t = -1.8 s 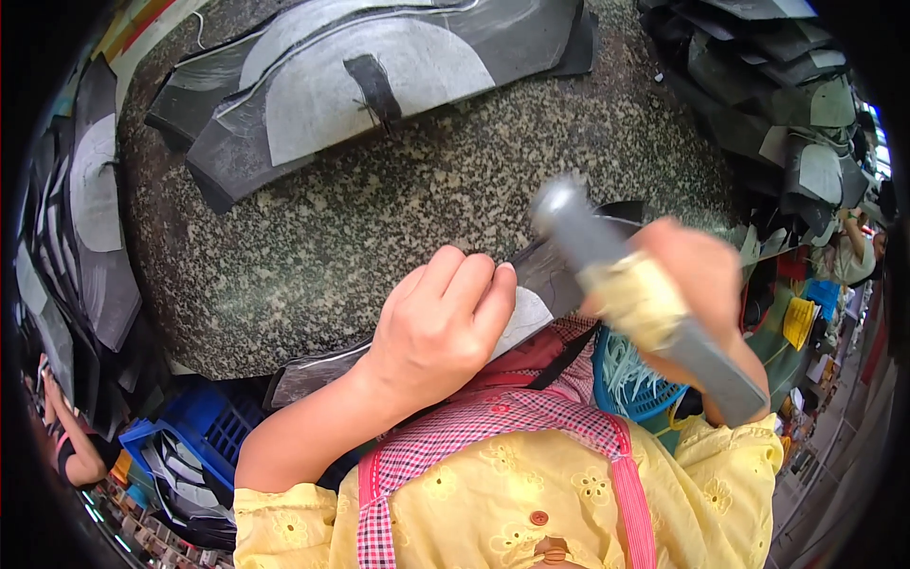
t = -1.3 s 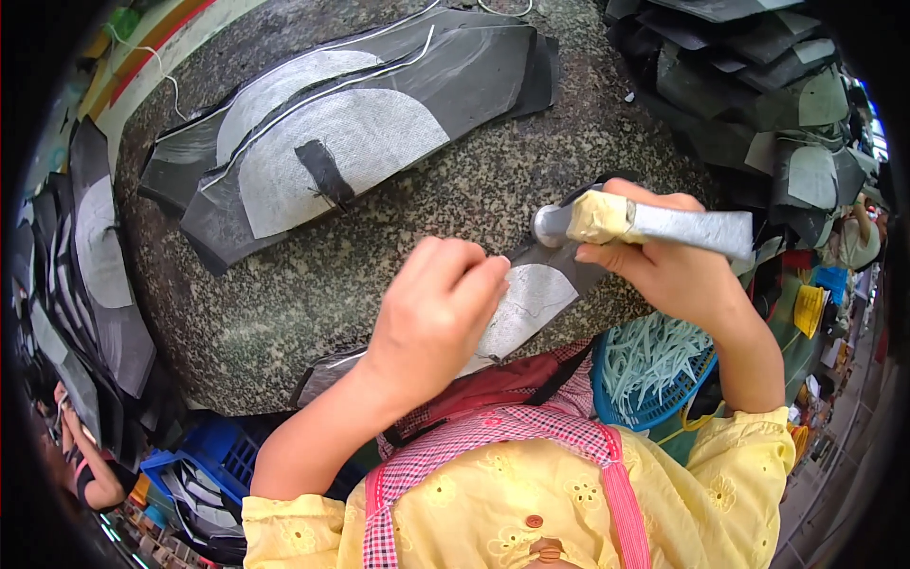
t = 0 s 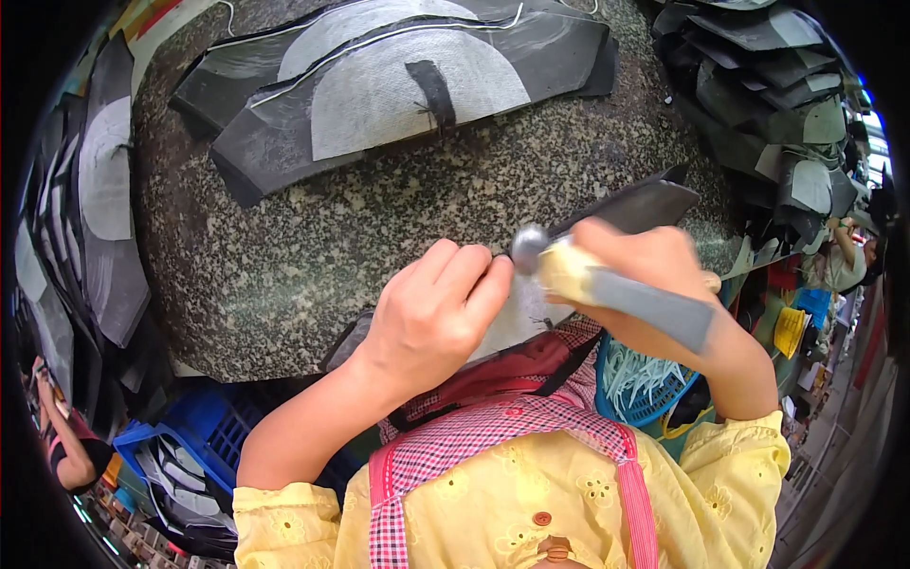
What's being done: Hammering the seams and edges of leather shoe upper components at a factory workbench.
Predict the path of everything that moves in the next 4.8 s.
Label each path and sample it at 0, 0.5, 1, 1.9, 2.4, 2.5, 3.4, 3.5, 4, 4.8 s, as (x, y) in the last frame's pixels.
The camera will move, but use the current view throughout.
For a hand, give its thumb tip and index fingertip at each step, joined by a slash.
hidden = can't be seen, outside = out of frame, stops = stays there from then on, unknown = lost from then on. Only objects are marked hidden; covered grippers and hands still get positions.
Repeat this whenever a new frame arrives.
hammer with taped wooden handle: (572, 272) (559, 288) (550, 299) (687, 306) (623, 314) (570, 302) (547, 284) (558, 274) (528, 309) (521, 272)
black leather upper with white patch: (522, 309) (509, 316) (515, 320) (595, 272) (602, 257) (607, 243) (565, 270) (547, 300) (586, 245) (518, 307)
left hand: (484, 292)/(498, 266) (466, 305)/(476, 283) (439, 308)/(457, 290) (500, 301)/(520, 274) (475, 295)/(500, 281) (468, 288)/(493, 274) (438, 295)/(449, 270) (439, 297)/(448, 275) (437, 309)/(440, 289) (437, 314)/(433, 292)
right hand: (573, 282)/(598, 254) (557, 303)/(576, 273) (553, 310)/(570, 283) (623, 287)/(639, 271) (603, 307)/(630, 282) (583, 312)/(599, 290) (559, 309)/(569, 278) (562, 298)/(577, 266) (531, 319)/(554, 292) (530, 286)/(551, 259)

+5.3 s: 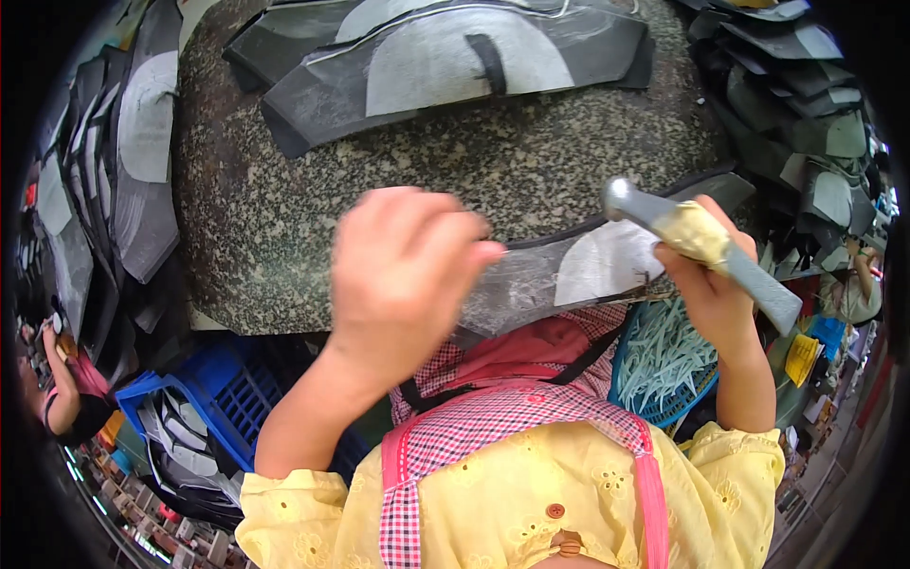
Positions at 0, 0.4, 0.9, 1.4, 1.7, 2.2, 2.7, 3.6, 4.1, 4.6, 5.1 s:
hammer with taped wooden handle: (694, 235) (724, 226) (728, 215) stops
black leather upper with white patch: (604, 263) (603, 230) (632, 224) (608, 244) (580, 243) (570, 240) (591, 223) (108, 181) (102, 197) stops
left hand: (495, 274)/(477, 242) (577, 280)/(601, 200) (496, 222)/(562, 198) (505, 184)/(544, 185) (523, 210)/(550, 205) (524, 220)/(556, 224) (576, 303)/(615, 223) (143, 209)/(105, 174) outside outside (268, 1)/outside
right hand: (648, 251)/(664, 231) (723, 245)/(737, 227) (724, 299)/(724, 172) (629, 225)/(593, 197) (609, 236)/(573, 204) (593, 245)/(562, 225) (562, 269)/(550, 244) (592, 175)/(587, 153) (426, 113)/(408, 30) (436, 127)/(419, 39) (459, 42)/(457, 1)

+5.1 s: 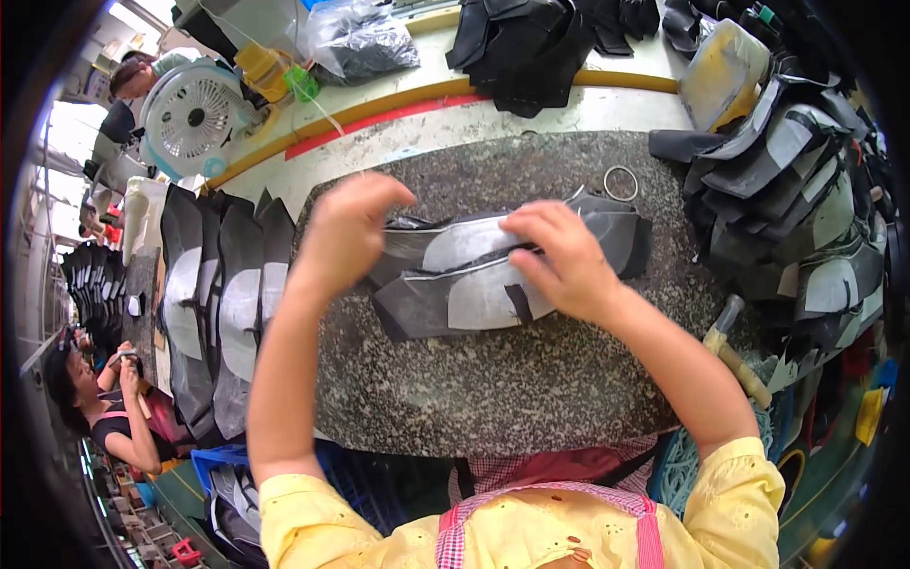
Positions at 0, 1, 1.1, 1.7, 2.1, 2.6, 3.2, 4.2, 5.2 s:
hammer with taped wooden handle: (721, 350) (721, 350) (721, 350) (721, 350) (721, 350) (721, 350) (721, 350) (736, 330) (671, 374)
black leather upper with white patch and long black tab: (505, 296) (574, 340) (572, 353) (556, 445) (569, 432) (577, 429) (590, 423) (567, 439) (567, 433)
black leather upper with white patch: (472, 242) (512, 290) (520, 273) (545, 206) stops
left hand: (374, 214)/(402, 193) (545, 355)/(531, 363) (565, 396)/(553, 399) (508, 422)/(505, 410) (568, 396)/(569, 378) (575, 406)/(576, 391) (577, 416)/(588, 393) (609, 371)/(619, 357) (603, 386)/(616, 366)
right hand: (509, 265)/(506, 230) (486, 271)/(510, 230) (490, 250)/(516, 211) (660, 263)/(661, 234) (678, 381)/(681, 349) (601, 391)/(610, 387) (612, 383)/(620, 377) (723, 355)/(729, 305) (671, 395)/(658, 346)

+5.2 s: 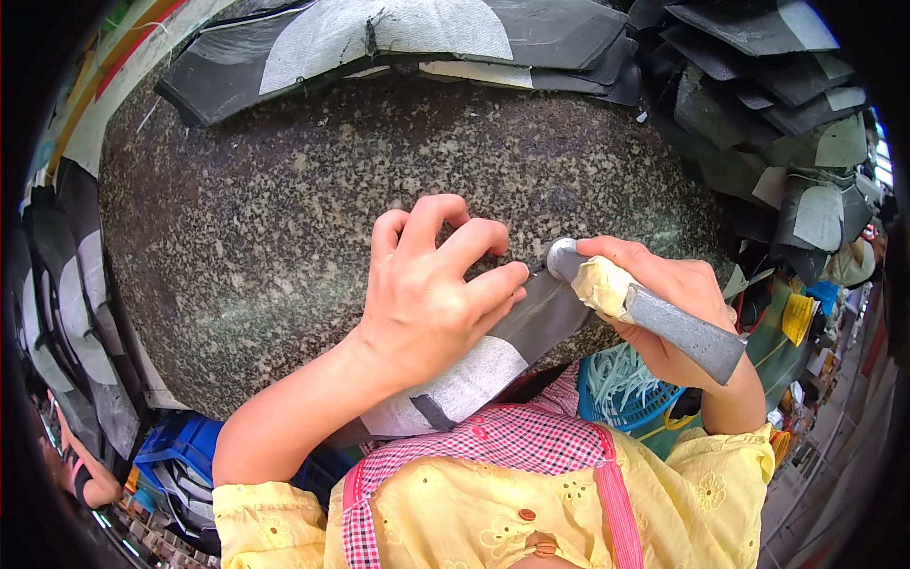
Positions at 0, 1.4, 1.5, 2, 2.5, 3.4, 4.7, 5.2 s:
hammer with taped wooden handle: (606, 287) (619, 307) (567, 330) (612, 283) (594, 323) (560, 325) (519, 361) (562, 337)
black leather upper with white patch and long black tab: (448, 387) (515, 365) (512, 368) (528, 336) (521, 339) (481, 357) (485, 372) (524, 346)
left hand: (500, 295)/(517, 269) (480, 339)/(506, 308) (479, 339)/(503, 308) (515, 297)/(540, 269) (490, 321)/(511, 292) (441, 352)/(456, 327) (422, 373)/(432, 349) (441, 358)/(452, 338)
right hand: (605, 317)/(585, 244) (586, 316)/(575, 254) (575, 338)/(557, 276) (596, 309)/(590, 248) (590, 326)/(591, 266) (564, 337)/(541, 283) (531, 366)/(492, 322) (559, 341)/(535, 293)

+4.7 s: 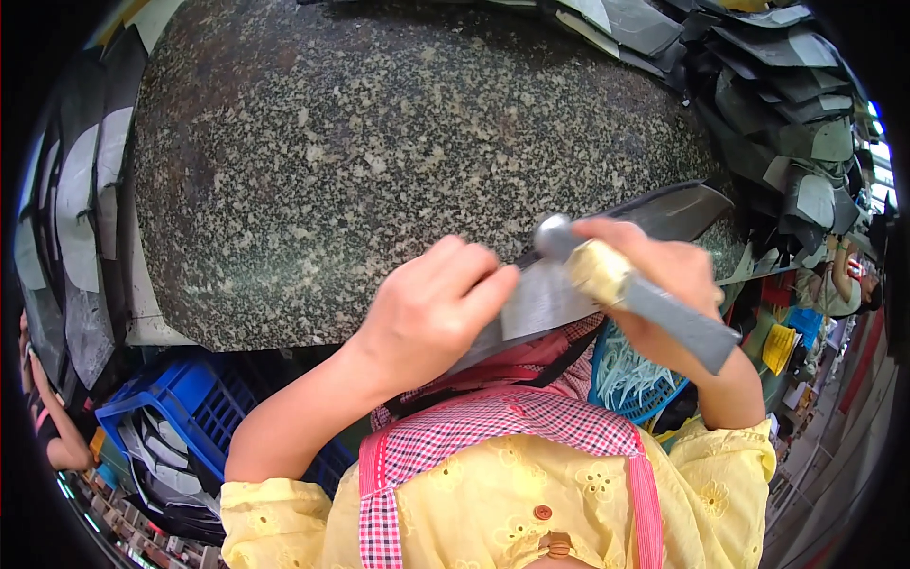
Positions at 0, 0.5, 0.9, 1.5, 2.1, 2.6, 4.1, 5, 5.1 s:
hammer with taped wooden handle: (601, 272) (635, 254) (611, 274) (552, 303) (547, 308) (613, 266) (712, 206) (704, 73) (705, 68)
black leather upper with white patch and long black tab: (555, 296) (598, 270) (590, 273) (602, 239) (599, 238) (556, 276) (68, 210) (84, 196) (84, 196)
black leather upper with white patch: (604, 14) (604, 14) (604, 14) (604, 14) (604, 14) (604, 14) (604, 14) outside outside
black leather upper with white patch and short black tab: (589, 33) (589, 33) (589, 33) (589, 33) (589, 33) (589, 33) (589, 33) (661, 29) (659, 44)
left hand: (484, 299)/(503, 269) (506, 284)/(522, 261) (460, 290)/(487, 267) (444, 283)/(460, 263) (442, 290)/(449, 263) (446, 301)/(452, 283) (126, 238)/(97, 201) (613, 35)/(630, 23) (612, 52)/(633, 47)
right hand: (599, 290)/(582, 229) (625, 268)/(616, 210) (602, 286)/(590, 220) (564, 312)/(535, 259) (537, 310)/(530, 254) (553, 289)/(526, 224) (683, 208)/(668, 198) (686, 74)/(682, 71) (672, 65)/(677, 70)

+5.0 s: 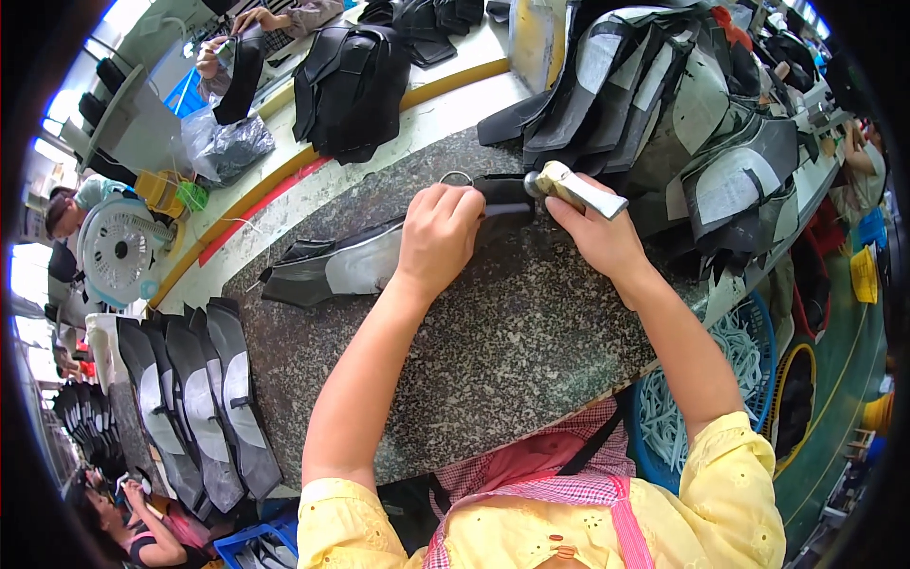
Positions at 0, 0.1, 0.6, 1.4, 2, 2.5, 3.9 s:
hammer with taped wooden handle: (560, 182) (554, 180) (503, 177) (573, 383) (580, 384) (586, 351) (555, 357)
black leather upper with white patch: (377, 260) (379, 266) (157, 331) (466, 433) (462, 435) (458, 436) (495, 426)
black leather upper with white patch and short black tab: (498, 189) (500, 206) (395, 252) (412, 236) stops
left hand: (477, 219)/(473, 207) (468, 248)/(468, 243) (135, 324)/(114, 321) (502, 365)/(498, 342) (498, 375)/(509, 360) (497, 384)/(512, 365) (490, 409)/(502, 381)
right hand: (542, 203)/(547, 194) (519, 214)/(542, 198) (487, 226)/(481, 181) (582, 394)/(577, 377) (582, 394)/(574, 374) (569, 372)/(571, 338) (556, 369)/(555, 355)

